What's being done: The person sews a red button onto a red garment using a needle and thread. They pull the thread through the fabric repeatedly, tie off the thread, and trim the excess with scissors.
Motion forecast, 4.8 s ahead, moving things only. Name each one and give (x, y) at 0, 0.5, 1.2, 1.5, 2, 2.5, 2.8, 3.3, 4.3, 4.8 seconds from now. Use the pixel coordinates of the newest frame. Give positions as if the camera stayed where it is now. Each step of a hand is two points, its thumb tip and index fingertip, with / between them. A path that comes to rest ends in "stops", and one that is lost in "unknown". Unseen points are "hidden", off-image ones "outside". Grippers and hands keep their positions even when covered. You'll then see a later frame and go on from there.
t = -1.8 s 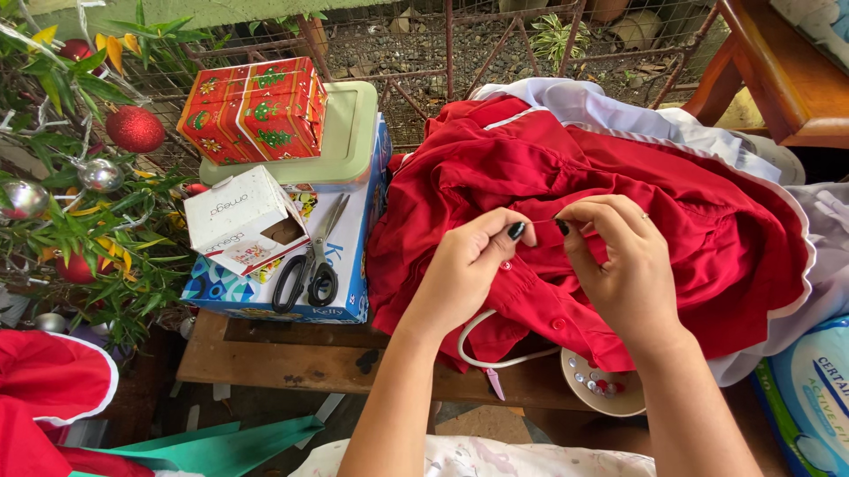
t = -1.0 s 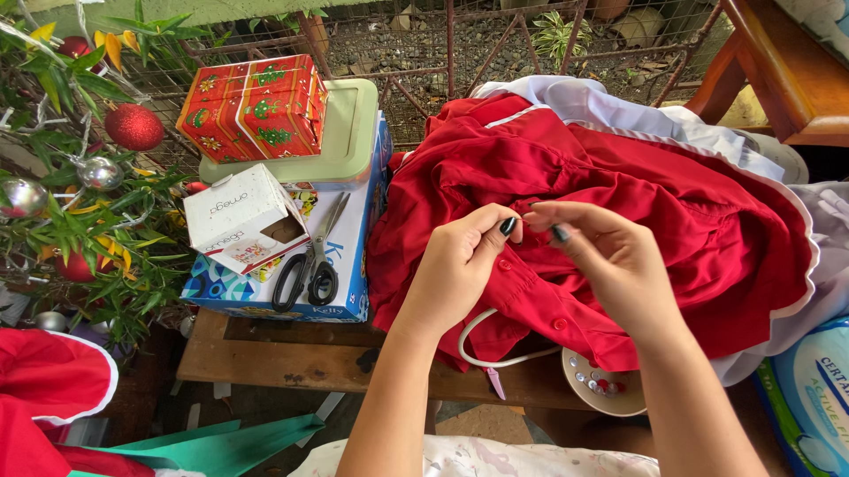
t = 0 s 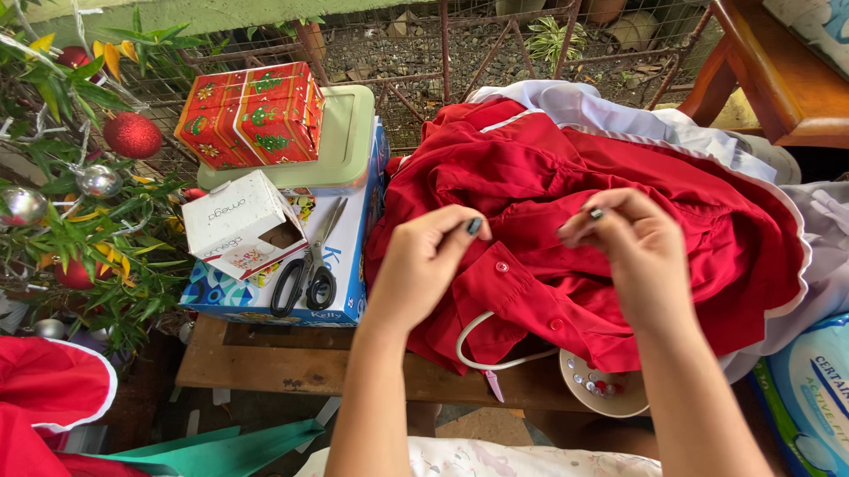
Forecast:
sewing needle with red thread: (488, 225) (397, 226) (342, 219) (377, 267) (423, 296) (429, 300) (465, 305) (431, 260) (437, 256) (384, 226)
red garment with white trim: (581, 232) (581, 232) (581, 232) (581, 232) (581, 228) (576, 221) (577, 220) (516, 222) stops
left hand: (478, 226)/(485, 232) (385, 229)/(396, 233) (328, 227)/(334, 222) (378, 245)/(388, 248) (432, 279)/(439, 282) (440, 287)/(448, 287) (482, 289)/(486, 286) (439, 243)/(439, 236) (441, 237)/(445, 233) (361, 205)/(369, 194)
right hand: (600, 217)/(589, 208) (731, 181)/(733, 172) (680, 179)/(674, 181) (622, 212)/(635, 183) (513, 266)/(514, 243) (609, 193)/(609, 179) (617, 190)/(628, 171) (471, 301)/(477, 296) (501, 323)/(470, 306) (476, 277)/(455, 257)

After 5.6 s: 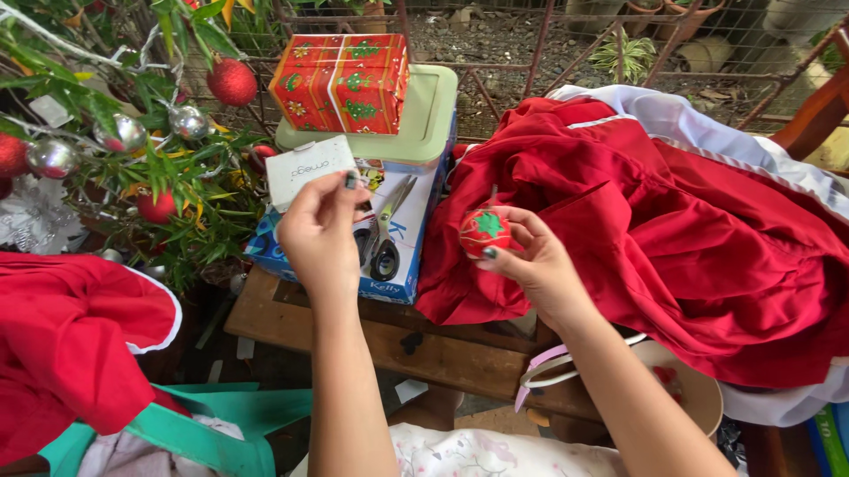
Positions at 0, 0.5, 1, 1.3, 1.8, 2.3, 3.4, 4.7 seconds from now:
sewing needle with red thread: (363, 212) (373, 209) (381, 207) (383, 208) (375, 217) (395, 198) (411, 202) hidden
red garment with white trim: (633, 238) (633, 238) (633, 238) (633, 238) (633, 238) (633, 238) (633, 238) (570, 241)
red tomato pincushion: (484, 233) (423, 228) (437, 237) (440, 249) (418, 233) (389, 211) (391, 209) (529, 237)
left hand: (342, 178)/(341, 168) (357, 194)/(350, 180) (403, 192)/(400, 182) (403, 196)/(399, 186) (392, 195)/(389, 187) (390, 192)/(388, 181) (402, 202)/(403, 194) (461, 164)/(466, 136)
right hand: (485, 254)/(490, 213) (451, 242)/(467, 219) (467, 247)/(451, 215) (464, 270)/(451, 222) (472, 283)/(460, 216) (437, 231)/(447, 154) (431, 233)/(427, 165) (697, 241)/(704, 205)

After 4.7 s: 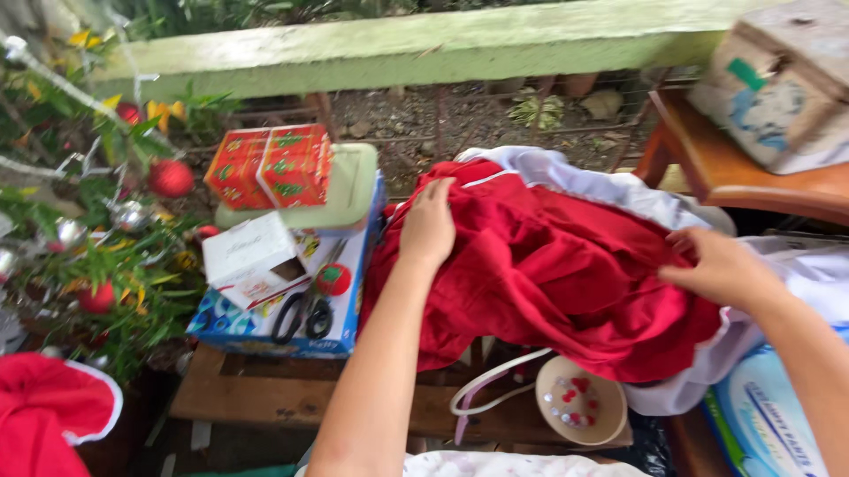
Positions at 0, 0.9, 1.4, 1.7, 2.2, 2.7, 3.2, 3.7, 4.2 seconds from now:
red garment with white trim: (544, 272) (552, 241) (570, 291) (572, 286) (609, 283) (667, 288) (731, 267) (749, 263) (751, 262)
left hand: (445, 198)/(450, 173) (425, 78)/(432, 105) (480, 166)/(507, 144) (503, 208)/(524, 187) (552, 236)/(561, 204) (602, 260)/(586, 220) (688, 252)/(673, 218) (686, 258)/(668, 181) (680, 255)/(672, 188)
right hand: (665, 274)/(671, 240) (756, 89)/(752, 64) (691, 198)/(645, 157) (678, 197)/(680, 187) (651, 206)/(652, 198) (667, 270)/(653, 252) (721, 275)/(705, 267) (705, 279)/(701, 266) (712, 274)/(715, 261)

